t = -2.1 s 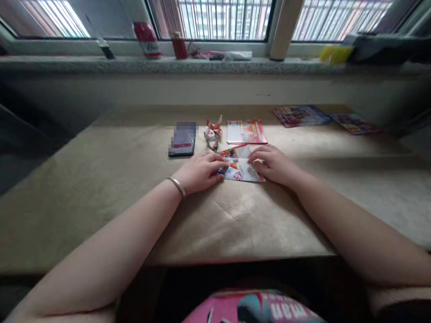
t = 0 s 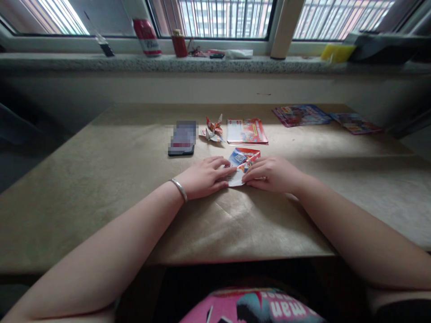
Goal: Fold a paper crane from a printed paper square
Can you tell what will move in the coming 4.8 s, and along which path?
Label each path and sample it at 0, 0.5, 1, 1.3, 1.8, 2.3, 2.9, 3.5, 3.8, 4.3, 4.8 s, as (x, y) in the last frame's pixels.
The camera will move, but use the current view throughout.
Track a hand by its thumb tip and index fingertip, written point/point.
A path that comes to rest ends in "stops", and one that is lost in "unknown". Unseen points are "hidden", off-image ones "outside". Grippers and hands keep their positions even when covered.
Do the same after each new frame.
printed paper square: (241, 168) (246, 165) (248, 166) (249, 165) (248, 164) (257, 165) stops
left hand: (229, 184)/(238, 170) (233, 177)/(232, 176) (231, 176)/(228, 177) (230, 174)/(228, 176) (227, 176)/(234, 174) (235, 181)/(242, 172) stops
right hand: (249, 183)/(243, 185) (250, 177)/(249, 179) (253, 186)/(260, 186) (251, 173)/(257, 178) (249, 168)/(254, 170) (259, 165)/(265, 167) (249, 167)/(253, 168) (249, 167)/(253, 168) (249, 167)/(253, 168) (242, 166)/(249, 167) (244, 168)/(251, 170)

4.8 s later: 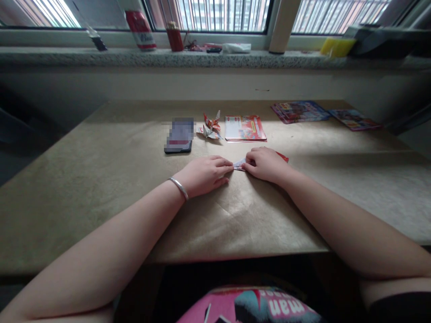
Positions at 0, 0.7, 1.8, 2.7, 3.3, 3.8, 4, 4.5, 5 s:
printed paper square: (253, 161) (251, 160) (253, 155) (252, 156) (251, 156) (250, 156) (248, 158) (243, 156) (245, 156)
right hand: (243, 165)/(249, 167) (242, 166)/(250, 168) (236, 165)/(242, 165) (236, 166)/(242, 167) (237, 165)/(242, 167) (238, 166)/(243, 165) (247, 164)/(250, 162) (244, 160)/(245, 158) (252, 156)/(251, 153)

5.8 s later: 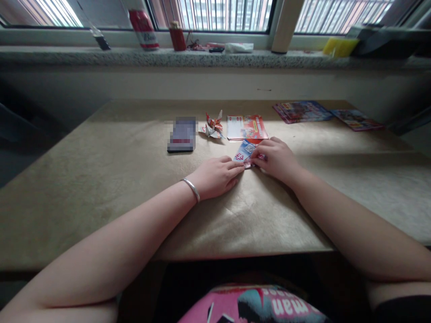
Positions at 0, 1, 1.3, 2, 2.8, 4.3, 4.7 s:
left hand: (238, 180)/(246, 169) (229, 177)/(235, 178) (225, 178)/(230, 180) (224, 176)/(227, 179) (233, 171)/(228, 172) (217, 162)/(216, 164) (216, 163)/(216, 164)
right hand: (252, 160)/(253, 161) (276, 162)/(268, 166) (278, 162)/(270, 165) (284, 157)/(279, 161) (243, 167)/(241, 168) (264, 157)/(262, 155) (253, 159)/(249, 156)

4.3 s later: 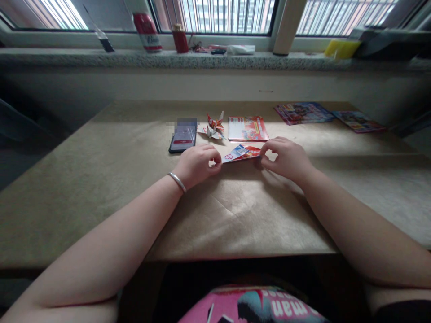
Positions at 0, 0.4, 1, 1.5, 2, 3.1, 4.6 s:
printed paper square: (242, 153) (242, 155) (239, 159) (248, 157) (249, 158) (239, 169) (240, 171)
left hand: (217, 163)/(217, 165) (216, 164)/(216, 165) (225, 165)/(224, 165) (217, 166)/(216, 165) (215, 166)/(214, 165) (234, 183)/(233, 167) (226, 168)/(224, 167)
right hand: (264, 158)/(263, 157) (253, 160)/(249, 157) (245, 164)/(241, 166) (260, 158)/(255, 160) (261, 158)/(256, 160) (254, 166)/(249, 169) (254, 176)/(251, 167)

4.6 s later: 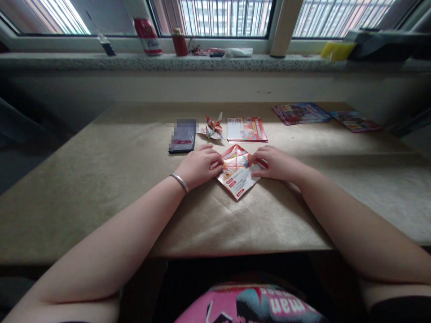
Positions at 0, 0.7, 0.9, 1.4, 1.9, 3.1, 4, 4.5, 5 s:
printed paper square: (238, 170) (238, 170) (237, 170) (236, 170) (236, 169) (235, 157) stops
left hand: (224, 167)/(222, 166) (229, 183)/(233, 160) (219, 176)/(224, 162) (213, 176)/(215, 168) (210, 169)/(213, 171) (211, 166)/(204, 169) (215, 164)/(204, 168) (219, 166)/(210, 161) (206, 162)/(208, 162)
right hand: (251, 175)/(249, 166) (253, 178)/(246, 156) (257, 174)/(250, 159) (263, 176)/(257, 169) (265, 170)/(258, 171) (257, 164)/(262, 166) (250, 166)/(261, 169) (251, 170)/(261, 169) (262, 166)/(265, 166)

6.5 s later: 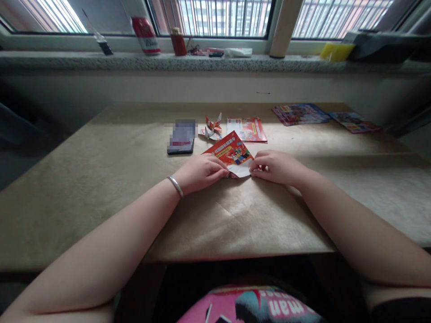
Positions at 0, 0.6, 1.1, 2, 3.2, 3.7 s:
left hand: (228, 172)/(228, 177) (222, 166)/(217, 169) (220, 163)/(220, 162) (220, 170)/(222, 169) (221, 169)/(222, 167) (227, 170)/(226, 164)
right hand: (253, 174)/(252, 174) (251, 172)/(244, 170) (246, 170)/(240, 170) (246, 166)/(239, 166) stops

